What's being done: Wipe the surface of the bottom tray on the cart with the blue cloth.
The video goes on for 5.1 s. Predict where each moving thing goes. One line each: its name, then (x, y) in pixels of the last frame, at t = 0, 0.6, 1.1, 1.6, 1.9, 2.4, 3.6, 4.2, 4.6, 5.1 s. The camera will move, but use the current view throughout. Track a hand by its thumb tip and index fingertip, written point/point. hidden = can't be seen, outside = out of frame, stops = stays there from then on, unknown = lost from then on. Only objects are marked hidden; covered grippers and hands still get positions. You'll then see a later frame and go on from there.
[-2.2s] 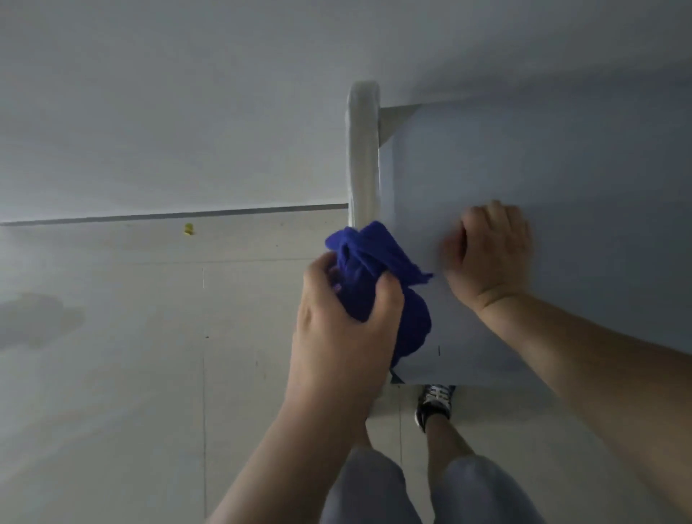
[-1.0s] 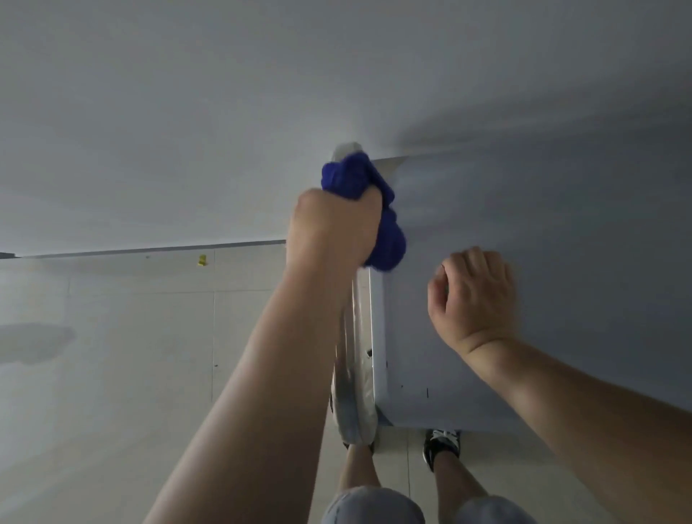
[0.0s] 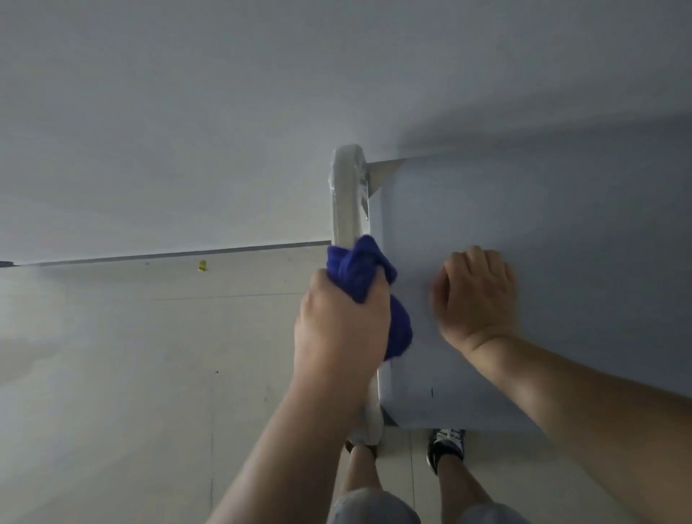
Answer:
blue cloth: (368, 283) (370, 210) (363, 243) (364, 231) (363, 375) (362, 246) (371, 216) (369, 220) (370, 221) (354, 194)
left hand: (380, 277)/(363, 292) (362, 201)/(356, 210) (371, 272)/(370, 269) (359, 250)/(351, 251) (386, 385)/(351, 363) (353, 206)/(351, 219) (358, 211)/(366, 208) (358, 211)/(370, 204) (350, 204)/(367, 204) (333, 173)/(346, 180)
right hand: (449, 277)/(456, 280) (451, 292)/(460, 300) (455, 273)/(463, 277) (456, 273)/(465, 278) (449, 275)/(460, 277) (448, 261)/(456, 266) (456, 246)/(462, 257) (470, 239)/(471, 249) (293, 314)/(256, 334) (371, 288)/(371, 290)

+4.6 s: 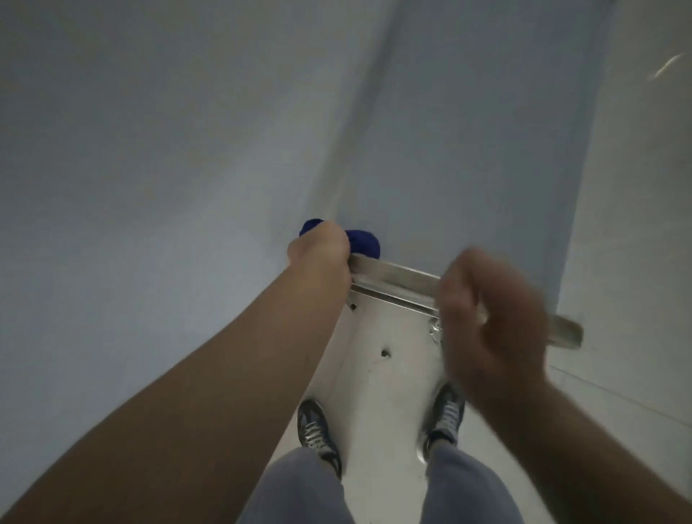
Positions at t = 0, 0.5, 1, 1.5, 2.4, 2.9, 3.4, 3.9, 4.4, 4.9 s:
blue cloth: (353, 240) (324, 241) (335, 268) (347, 275) (337, 259) (344, 270) (348, 269) (336, 258) (349, 275) (347, 278)
left hand: (331, 248)/(337, 236) (299, 248)/(309, 243) (351, 269)/(328, 252) (353, 278)/(344, 272) (341, 261)/(335, 259) (349, 268)/(345, 262) (351, 272)/(341, 264) (341, 260)/(331, 256) (355, 279)/(342, 269) (354, 284)/(344, 275)
right hand: (448, 275)/(451, 311) (383, 287)/(382, 291) (393, 277)/(399, 286) (394, 276)/(401, 285) stops

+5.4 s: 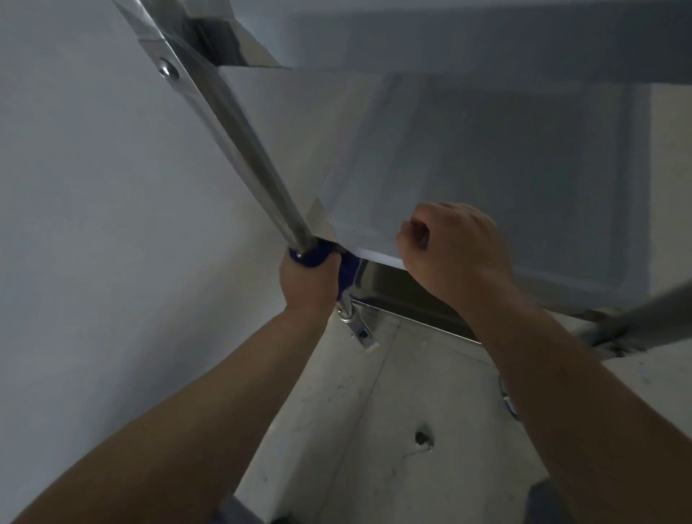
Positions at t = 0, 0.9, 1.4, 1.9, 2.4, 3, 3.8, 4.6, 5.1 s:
blue cloth: (333, 261) (342, 277) (352, 286) (342, 274) (352, 287) (327, 263) (283, 159) (246, 148) hidden
left hand: (338, 259)/(326, 246) (343, 277)/(338, 267) (357, 291)/(352, 276) (338, 275)/(336, 266) (358, 296)/(347, 282) (321, 257)/(314, 234) (270, 135)/(265, 129) (228, 134)/(193, 80) unknown

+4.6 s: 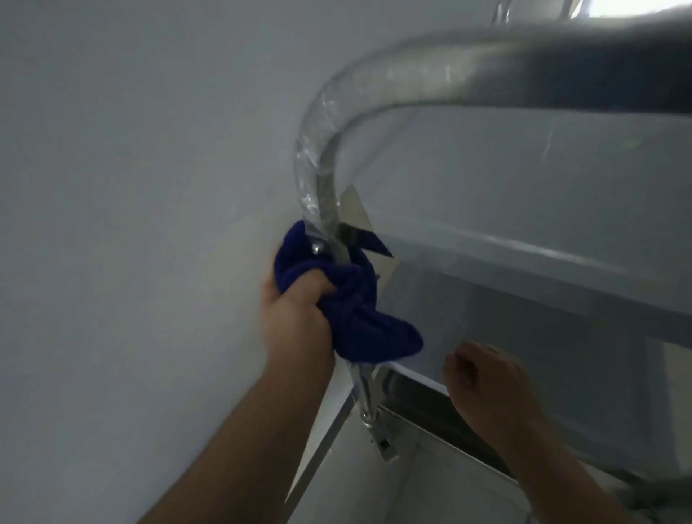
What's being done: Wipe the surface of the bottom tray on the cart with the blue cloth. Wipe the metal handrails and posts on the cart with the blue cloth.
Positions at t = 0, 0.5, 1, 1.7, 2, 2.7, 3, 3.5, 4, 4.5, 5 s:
blue cloth: (342, 297) (432, 84) outside outside outside hidden outside outside outside outside outside
left hand: (331, 287)/(312, 246) (437, 70)/(474, 54) outside outside outside unknown

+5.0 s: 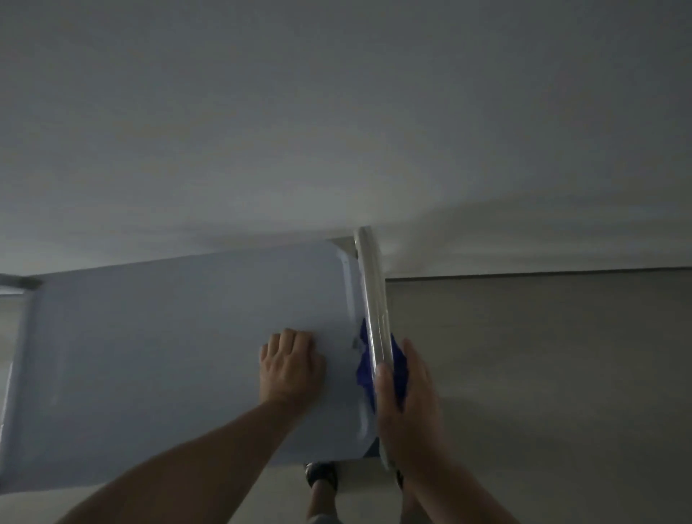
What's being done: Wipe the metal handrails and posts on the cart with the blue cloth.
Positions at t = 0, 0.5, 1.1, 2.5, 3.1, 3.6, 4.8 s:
blue cloth: (385, 367) (352, 349) (372, 346) (376, 383) (345, 233) (377, 344) (374, 280)
right hand: (383, 363)/(389, 341) (341, 387)/(372, 321) (404, 322)/(396, 309) (363, 393)/(379, 375) (350, 229)/(340, 238) (366, 360)/(385, 347) (380, 260)/(386, 276)

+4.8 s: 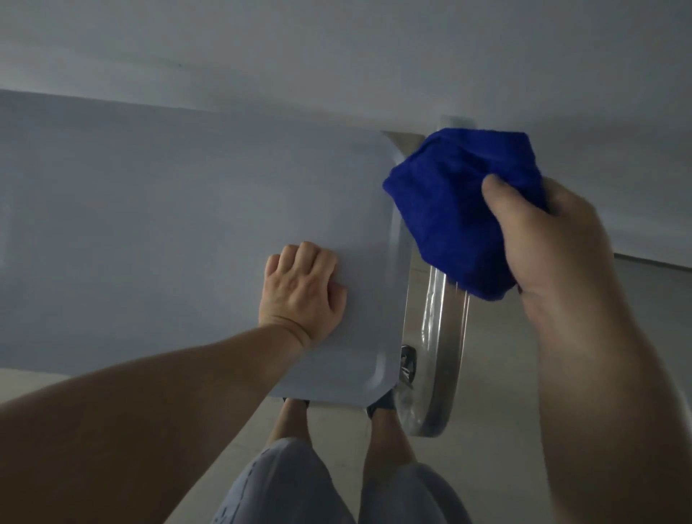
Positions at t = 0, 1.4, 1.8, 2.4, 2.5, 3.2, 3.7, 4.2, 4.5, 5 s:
blue cloth: (465, 203) (428, 342) (414, 344) (441, 209) (437, 297) (388, 385) (421, 364) (436, 172) (453, 222) (435, 210)
right hand: (490, 174)/(484, 201) (409, 324)/(441, 310) (413, 286)/(421, 318) (443, 158)/(449, 184) (430, 258)/(438, 278) (388, 390)/(409, 372) (420, 321)/(426, 331) (471, 107)/(486, 111) (424, 205)/(489, 194) (454, 131)/(462, 192)

